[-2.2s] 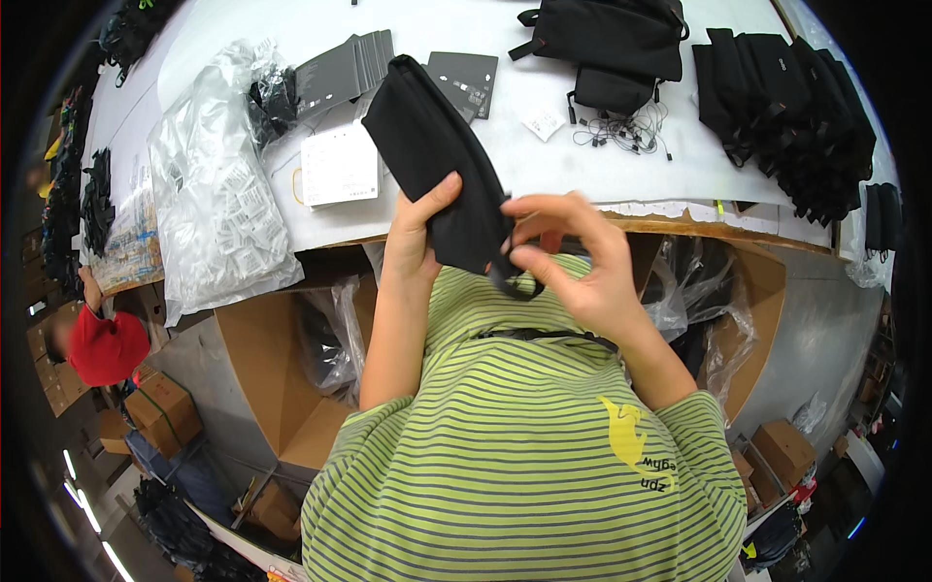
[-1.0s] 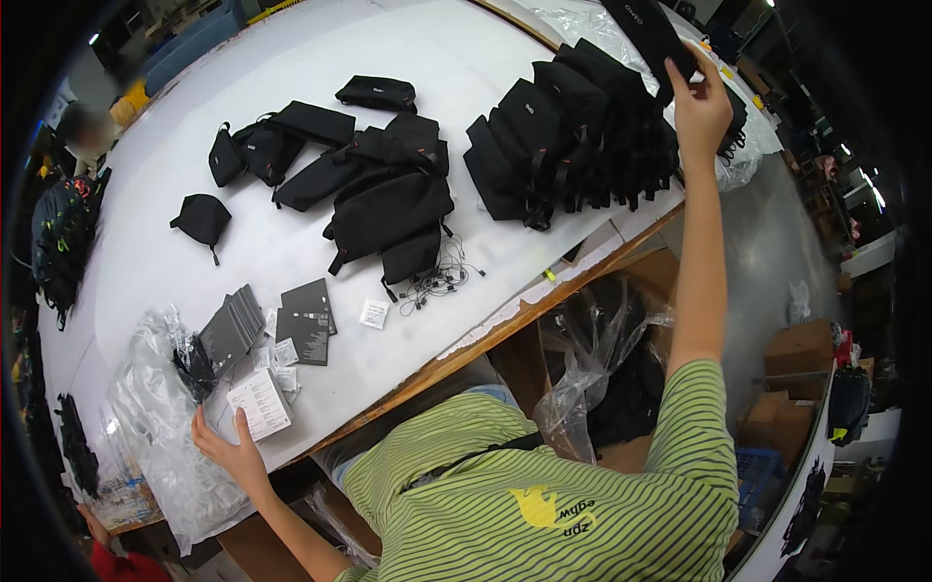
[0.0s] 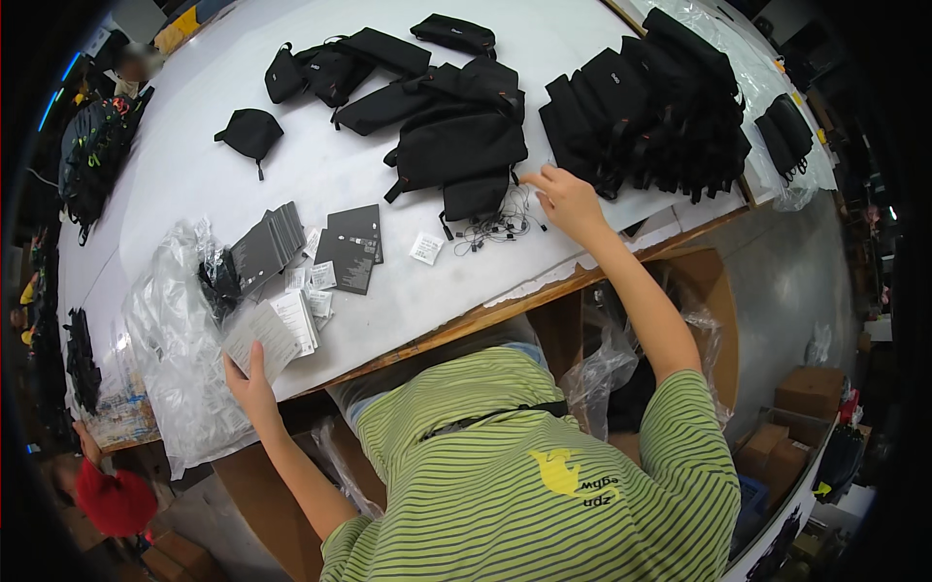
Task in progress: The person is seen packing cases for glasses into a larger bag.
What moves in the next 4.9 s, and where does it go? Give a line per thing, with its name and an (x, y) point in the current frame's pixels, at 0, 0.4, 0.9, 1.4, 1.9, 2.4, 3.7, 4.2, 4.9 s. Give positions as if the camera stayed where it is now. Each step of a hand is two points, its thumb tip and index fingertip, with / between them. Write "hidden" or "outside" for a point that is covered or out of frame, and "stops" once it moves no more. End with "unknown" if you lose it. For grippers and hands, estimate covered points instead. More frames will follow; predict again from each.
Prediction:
black zippered glasses pouch: (460, 148) (460, 148) (460, 148) (460, 148) (460, 148) (460, 148) (463, 159) (416, 241) (404, 254)
black and white hang tag: (259, 342) (270, 350) (363, 336) (391, 333) (401, 340) (430, 369) (498, 322) (477, 317) (444, 311)
thin black tag string: hidden (523, 174) (460, 231) (404, 310) (413, 315) (429, 354) (486, 282) (467, 293) (434, 310)
left hand: (252, 342)/(242, 334) (256, 352)/(248, 341) (391, 341)/(349, 308) (395, 325)/(388, 324) (399, 335)/(392, 320) (421, 362)/(423, 356) (416, 210)/(405, 206) (424, 317)/(424, 302) (412, 327)/(409, 323)
right hand: (534, 197)/(533, 185) (530, 170)/(533, 169) (459, 202)/(455, 215) (411, 313)/(418, 314) (415, 323)/(416, 312) (440, 357)/(437, 345) (478, 302)/(477, 305) (436, 315)/(433, 303) (460, 303)/(460, 290)

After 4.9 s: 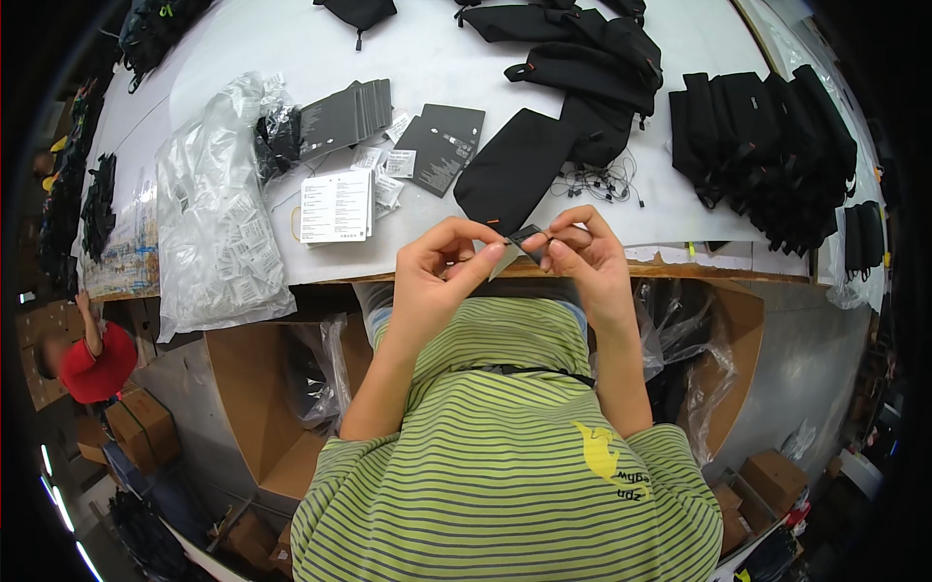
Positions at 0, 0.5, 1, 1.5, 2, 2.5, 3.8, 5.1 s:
black zippered glasses pouch: (514, 170) (519, 174) (516, 175) (518, 176) (523, 186) (518, 250) (505, 263) (505, 260)
thin black tag string: (526, 240) (524, 262) (520, 269) (520, 265) hidden hidden hidden hidden
left hand: (497, 249)/(495, 244) (511, 265)/(507, 264) (509, 272)/(502, 272) (514, 279)/(505, 278) (553, 314)/(551, 304) (479, 249)/(498, 237) (465, 266)/(485, 248) (464, 298)/(480, 284)
right hand: (554, 243)/(557, 230) (535, 257)/(543, 235) (528, 263)/(537, 238) (520, 267)/(528, 245) (549, 211)/(542, 215) (550, 243)/(567, 240) (523, 269)/(535, 263) (534, 241)/(542, 235)

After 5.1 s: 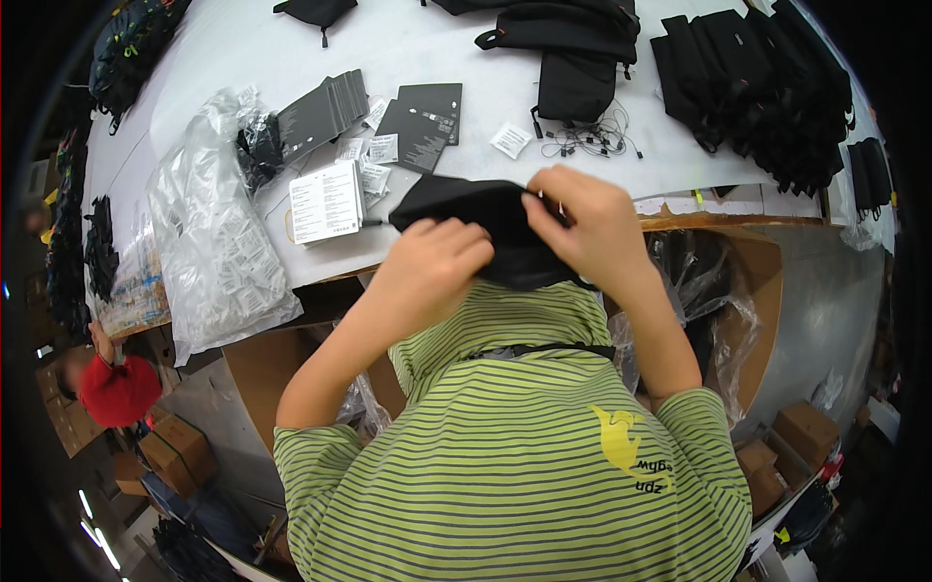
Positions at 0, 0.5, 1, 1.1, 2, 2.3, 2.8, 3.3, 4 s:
black zippered glasses pouch: (492, 228) (459, 197) (462, 198) (463, 194) (510, 277) (513, 273) (526, 285) (538, 251) (429, 213)
black and white hang tag: hidden (528, 228) (567, 212) (604, 206) (619, 148) (584, 166) hidden hidden hidden
left hand: (465, 276)/(480, 259) (463, 235)/(453, 220) (470, 234)/(458, 213) (468, 232)/(455, 213) (497, 312)/(488, 295) (496, 301)/(489, 282) (520, 258)/(513, 245) (517, 154)/(514, 145) (429, 218)/(442, 189)
right hand: (528, 206)/(536, 199) (535, 247)/(545, 176) (568, 215)/(577, 162) (619, 201)/(615, 162) (638, 147)/(621, 178) (590, 170)/(598, 206) (545, 303)/(555, 283) (578, 285)/(594, 271) (520, 263)/(534, 247)

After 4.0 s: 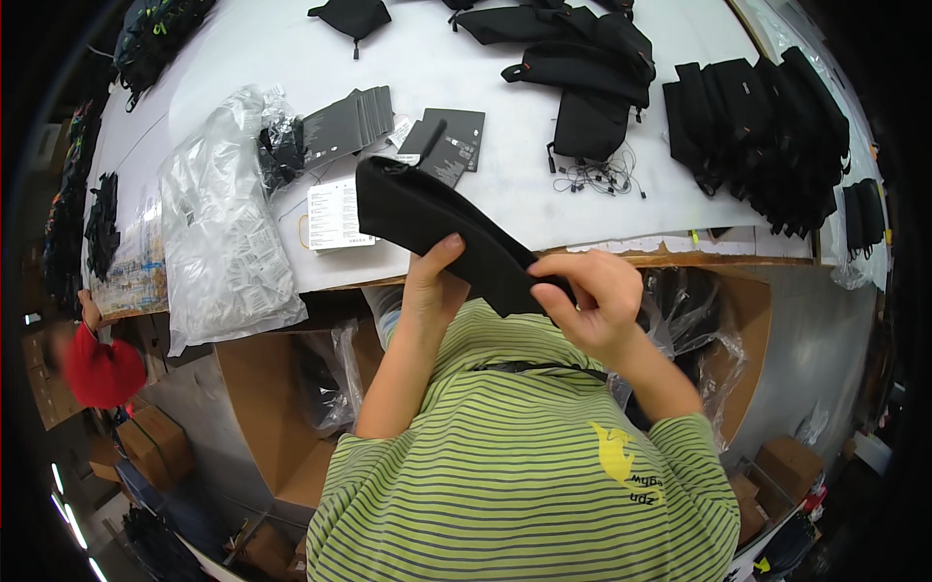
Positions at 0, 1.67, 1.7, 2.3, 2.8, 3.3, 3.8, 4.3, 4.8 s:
black zippered glasses pouch: (451, 233) (470, 234) (464, 231) (472, 239) (456, 208) (515, 248) (537, 272) (769, 67) (720, 94)
left hand: (450, 238)/(462, 211) (464, 213)/(481, 214) (457, 206)/(474, 213) (465, 220)/(487, 215) (426, 189)/(454, 184) (465, 257)/(448, 206) (464, 252)/(462, 231) (333, 202)/(297, 183) (335, 211)/(297, 201)
right hand: (534, 288)/(548, 273) (537, 300)/(521, 287) (532, 316)/(515, 305) (522, 272)/(515, 259) (521, 306)/(494, 264) (563, 258)/(552, 212) (600, 252)/(588, 233) (786, 104)/(794, 97) (736, 109)/(755, 120)

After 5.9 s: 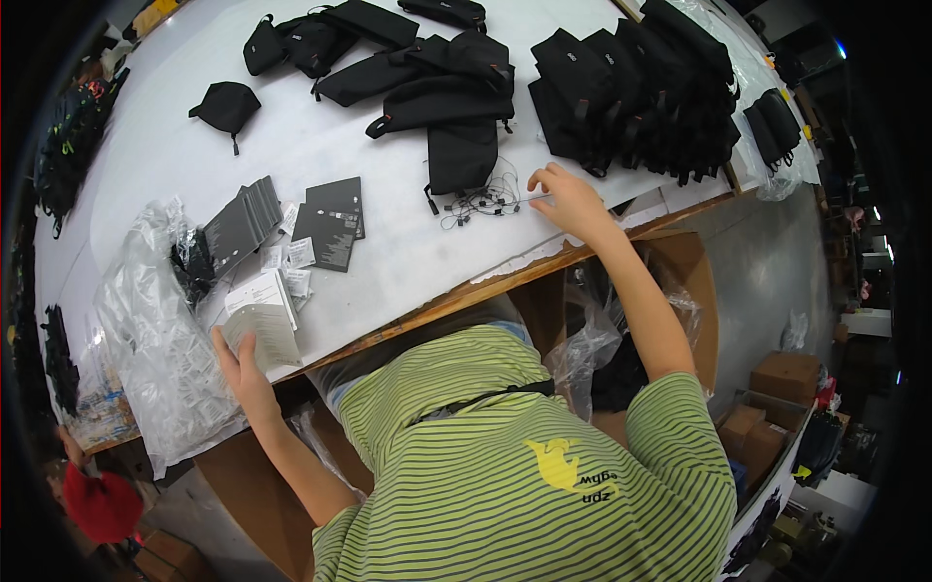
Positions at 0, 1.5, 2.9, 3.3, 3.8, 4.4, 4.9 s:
black zippered glasses pouch: (446, 103) (446, 103) (414, 200) (404, 212) (401, 219) stops
black and white hang tag: (261, 335) (406, 313) (453, 246) (406, 297) (423, 291) (428, 281) (433, 282)
thin black tag string: (530, 198) (430, 288) hidden hidden (433, 270) (424, 294) (428, 302)
left hand: (237, 334)/(227, 321) (406, 314)/(407, 305) (416, 273)/(419, 261) (392, 283)/(390, 279) (402, 301)/(397, 295) (416, 305)/(411, 306) (424, 308)/(417, 308)
right hand: (537, 203)/(541, 192) (430, 293)/(432, 282) (437, 271)/(438, 264) (425, 289)/(427, 281) (453, 271)/(459, 261) (434, 286)/(426, 289) (435, 298)/(436, 296)

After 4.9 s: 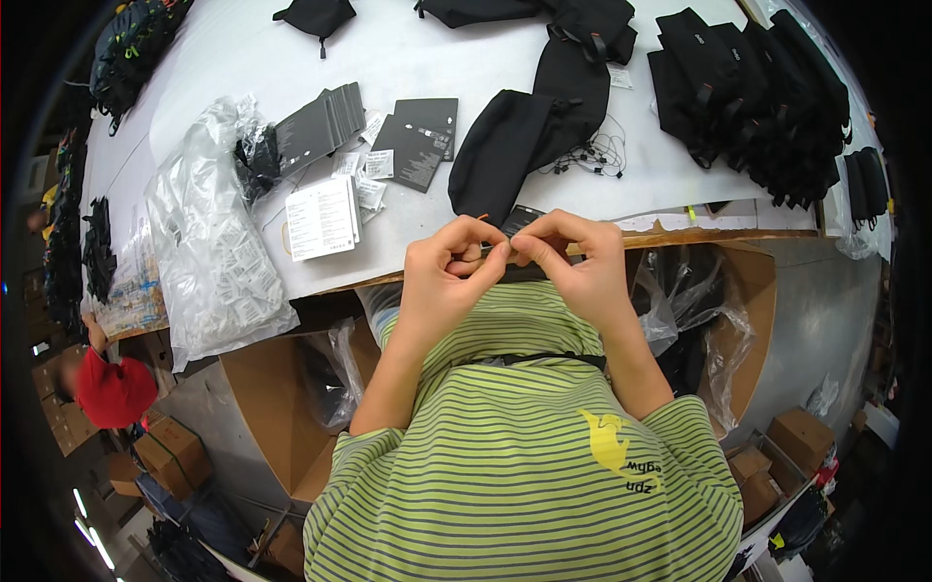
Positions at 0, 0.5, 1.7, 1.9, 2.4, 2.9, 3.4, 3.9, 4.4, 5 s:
black zippered glasses pouch: (498, 153) (495, 151) (512, 261) (513, 271) (483, 267) (480, 277) (473, 270) (469, 285) (425, 286) (479, 305)
black and white hang tag: (523, 223) (519, 220) hidden hidden hidden hidden hidden hidden (560, 241) (584, 164)
thin black tag string: (510, 243) hidden hidden hidden hidden hidden hidden hidden (510, 213) (572, 226)
left hand: (504, 249)/(496, 247) (502, 249)/(494, 247) (474, 258)/(488, 241) (473, 271)/(486, 253) (448, 275)/(466, 261) (448, 292)/(467, 272) (451, 297)/(470, 281) (451, 288)/(452, 274) (400, 279)/(403, 267) (450, 310)/(456, 292)
right hand: (518, 241)/(520, 239) (514, 238)/(518, 243) (517, 239)/(525, 242) (520, 230)/(528, 226) (517, 249)/(519, 239) (510, 268)/(514, 258) (507, 253)/(512, 244) (522, 277)/(518, 222) (522, 284)/(530, 216) (590, 165)/(564, 176)

